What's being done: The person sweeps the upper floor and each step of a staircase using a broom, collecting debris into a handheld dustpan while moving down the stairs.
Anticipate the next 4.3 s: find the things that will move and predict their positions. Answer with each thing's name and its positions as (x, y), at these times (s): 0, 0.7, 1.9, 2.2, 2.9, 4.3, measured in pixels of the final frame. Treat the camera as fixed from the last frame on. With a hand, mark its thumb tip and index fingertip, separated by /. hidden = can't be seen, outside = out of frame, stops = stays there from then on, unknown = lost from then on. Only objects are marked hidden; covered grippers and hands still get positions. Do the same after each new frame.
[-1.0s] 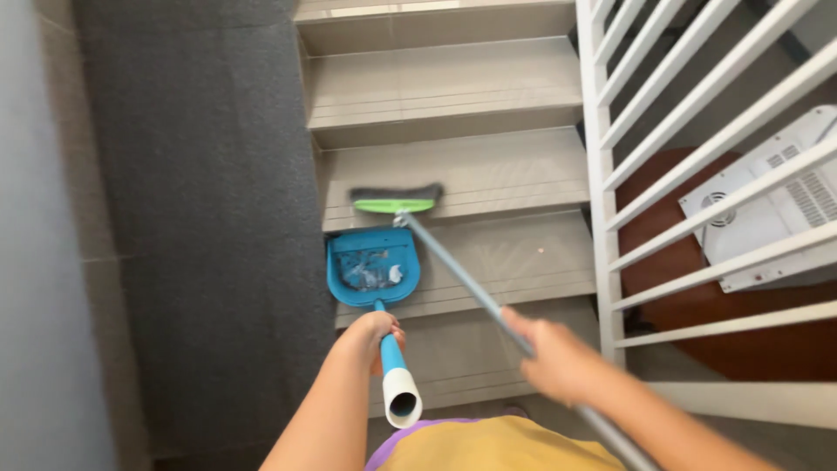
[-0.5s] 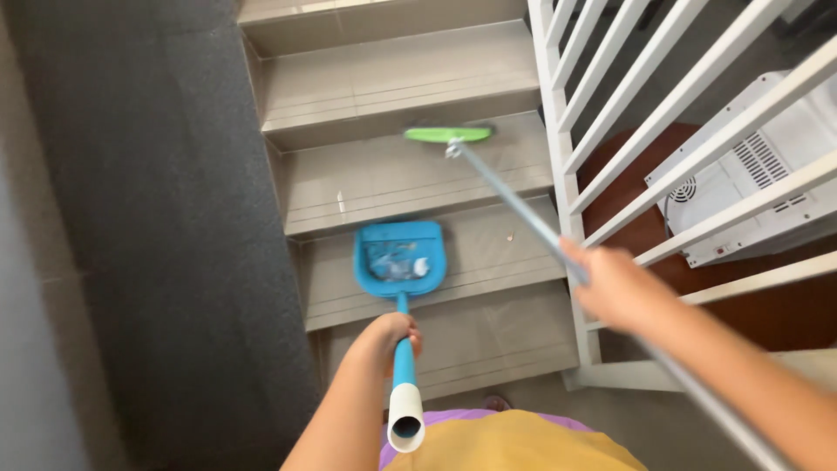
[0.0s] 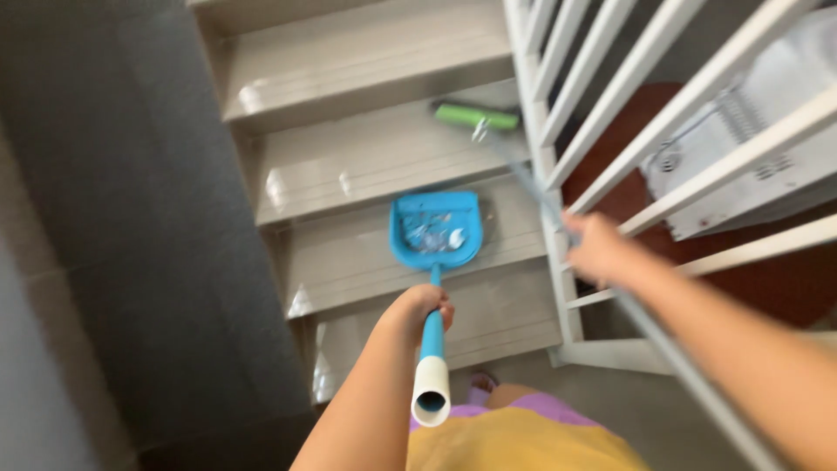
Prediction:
green broom with grey handle: (534, 187) (530, 146) (541, 184) (503, 248) (461, 254) (527, 237)
blue long-handled dustpan: (435, 245) (424, 242) (442, 237) (437, 235) (412, 233) (312, 300)
left hand: (445, 295)/(444, 300) (444, 284)/(443, 288) (452, 282)/(449, 286) (447, 276)/(436, 276) (433, 274)/(426, 277) (318, 370)/(307, 382)
right hand: (576, 256)/(562, 214) (602, 261)/(581, 196) (575, 259)/(569, 212) (560, 345)/(544, 289) (535, 366)/(512, 301) (557, 284)/(552, 276)

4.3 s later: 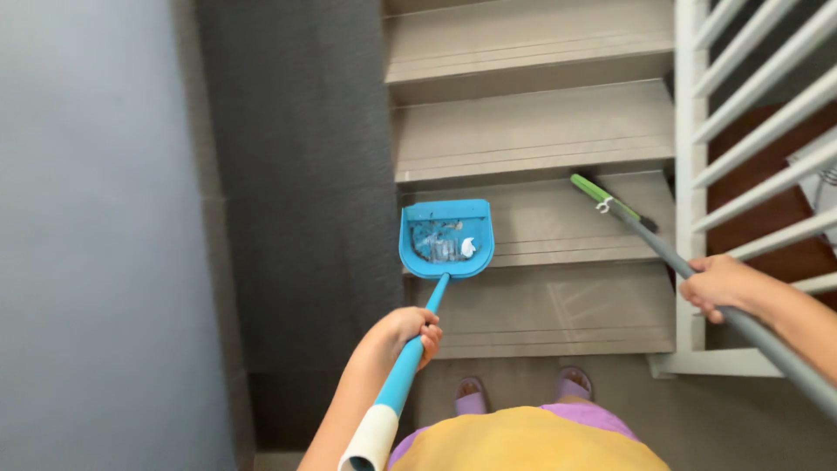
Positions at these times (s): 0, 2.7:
green broom with grey handle: (657, 243) (522, 220)
right hand: (685, 296)/(677, 288) (575, 263)/(550, 236)

